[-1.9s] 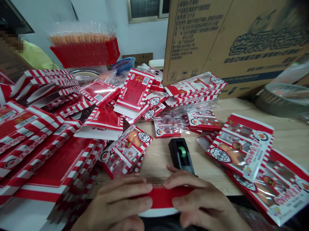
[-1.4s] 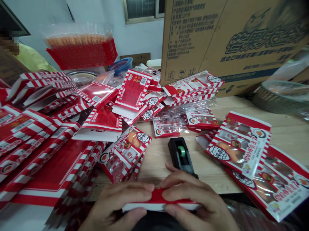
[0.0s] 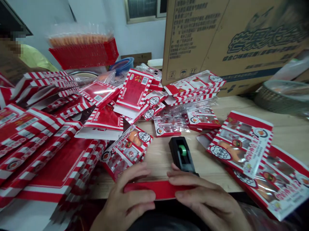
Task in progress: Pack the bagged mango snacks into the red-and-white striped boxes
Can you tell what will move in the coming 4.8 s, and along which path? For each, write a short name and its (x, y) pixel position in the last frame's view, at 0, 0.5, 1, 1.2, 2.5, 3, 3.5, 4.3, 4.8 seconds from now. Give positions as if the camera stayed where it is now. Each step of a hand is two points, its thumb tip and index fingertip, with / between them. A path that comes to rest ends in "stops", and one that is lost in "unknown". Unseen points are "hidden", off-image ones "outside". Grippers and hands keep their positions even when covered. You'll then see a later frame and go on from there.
red-and-white striped snack box: (158, 191) (156, 179) (169, 175) (172, 179) (160, 196) (126, 153) (129, 156) (129, 153) (129, 153)
red-and-white striped snack box: (240, 143) (240, 143) (240, 143) (240, 143) (240, 143) (240, 143) (217, 153) (162, 174) (166, 189)
left hand: (147, 204)/(153, 198) (139, 184)/(153, 183) (153, 187)/(163, 183) (158, 194)/(167, 187) unknown
right hand: (182, 200)/(175, 200) (201, 163)/(197, 165) (194, 180)/(192, 187) (197, 185)/(201, 192) (218, 196)/(189, 160) (183, 151)/(181, 141) unknown

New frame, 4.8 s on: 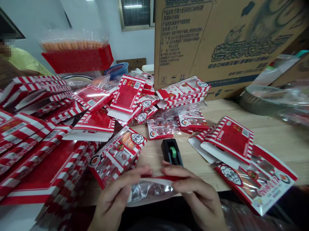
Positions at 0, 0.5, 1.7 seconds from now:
red-and-white striped snack box: (152, 189) (154, 190) (141, 177)
left hand: (128, 187)/(136, 178) (133, 194)/(140, 189) (123, 189)/(127, 193)
right hand: (181, 187)/(173, 184) (166, 192)/(166, 188) (195, 167)/(186, 166)

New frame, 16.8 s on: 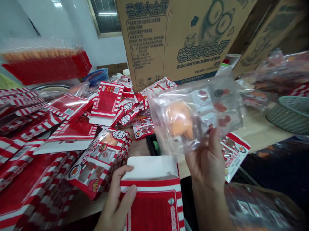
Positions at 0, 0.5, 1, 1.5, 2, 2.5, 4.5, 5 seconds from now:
red-and-white striped snack box: (152, 199) (147, 201) (142, 203) (155, 198) (165, 204) (158, 196) (192, 141) (192, 141)
clear bag of mango snacks: (196, 116) (175, 126) (159, 131) (163, 133) (167, 145) hidden hidden hidden
red-and-white striped snack box: hidden hidden hidden hidden hidden hidden (170, 149) (131, 185)
right hand: (219, 122)/(208, 117) (194, 124)/(183, 123) (179, 135)/(171, 131) (171, 140)/(168, 139) (185, 141)/(176, 127) (177, 182)/(170, 183) unknown

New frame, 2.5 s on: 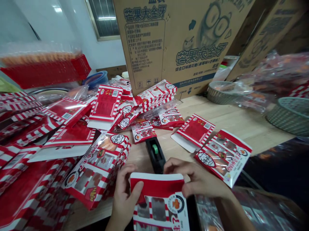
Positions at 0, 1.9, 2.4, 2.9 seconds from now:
red-and-white striped snack box: (159, 204) (193, 145) stops
red-and-white striped snack box: hidden (171, 156) (130, 194) (140, 186)
left hand: (140, 180)/(135, 173) (138, 141)/(140, 134) (122, 153)/(124, 152) (135, 168)/(139, 171)

